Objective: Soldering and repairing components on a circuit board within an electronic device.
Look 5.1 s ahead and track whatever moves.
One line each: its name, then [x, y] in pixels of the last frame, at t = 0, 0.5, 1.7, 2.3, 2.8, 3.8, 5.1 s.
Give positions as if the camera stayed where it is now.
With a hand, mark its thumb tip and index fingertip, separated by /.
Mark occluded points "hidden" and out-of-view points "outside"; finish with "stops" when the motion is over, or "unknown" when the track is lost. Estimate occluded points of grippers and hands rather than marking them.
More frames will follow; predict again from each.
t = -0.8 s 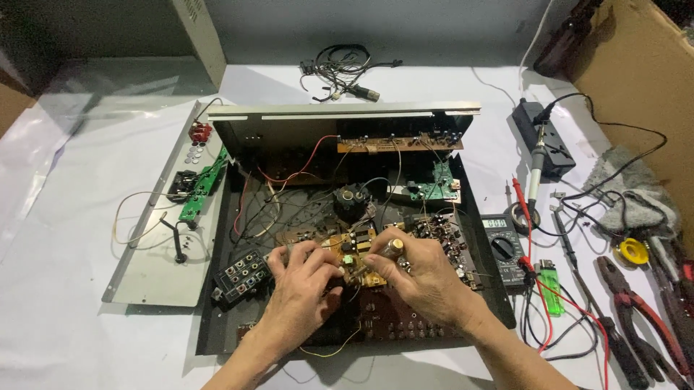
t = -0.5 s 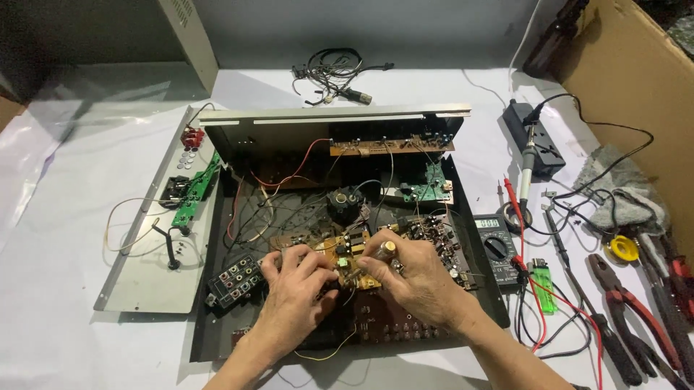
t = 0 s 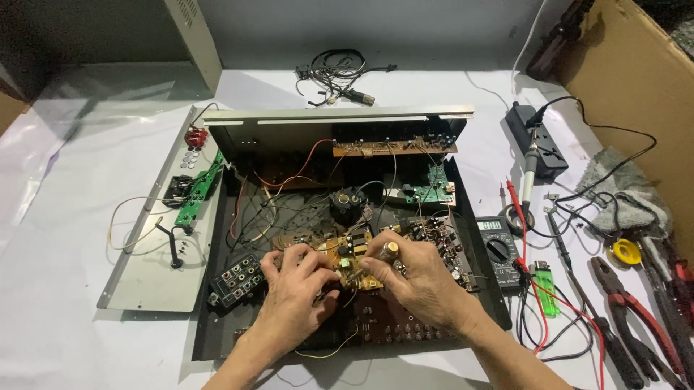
clear-handled screwdriver with gold cap: [384, 256] [384, 255] [385, 256] [386, 255] [385, 256] [380, 262] [369, 336]
right hand: [364, 262]/[369, 263] [364, 263]/[369, 263] [364, 263]/[368, 262] [364, 263]/[368, 261] [364, 266]/[367, 265] [361, 268]/[365, 267] [372, 350]/[369, 336]

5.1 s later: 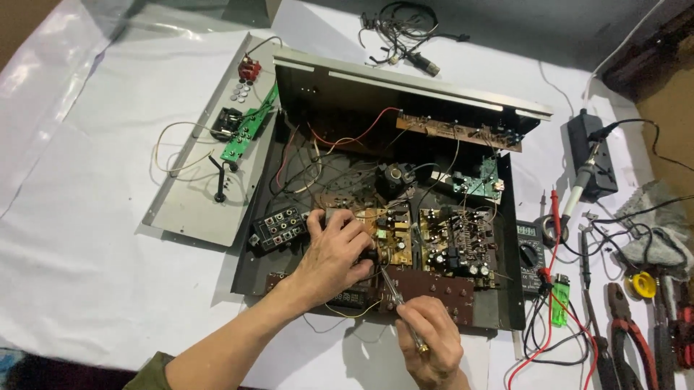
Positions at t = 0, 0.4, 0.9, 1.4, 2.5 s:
right hand: [401, 321]/[402, 308] [402, 318]/[403, 305] [394, 320]/[389, 308] [391, 311]/[393, 305] [387, 312]/[390, 306]

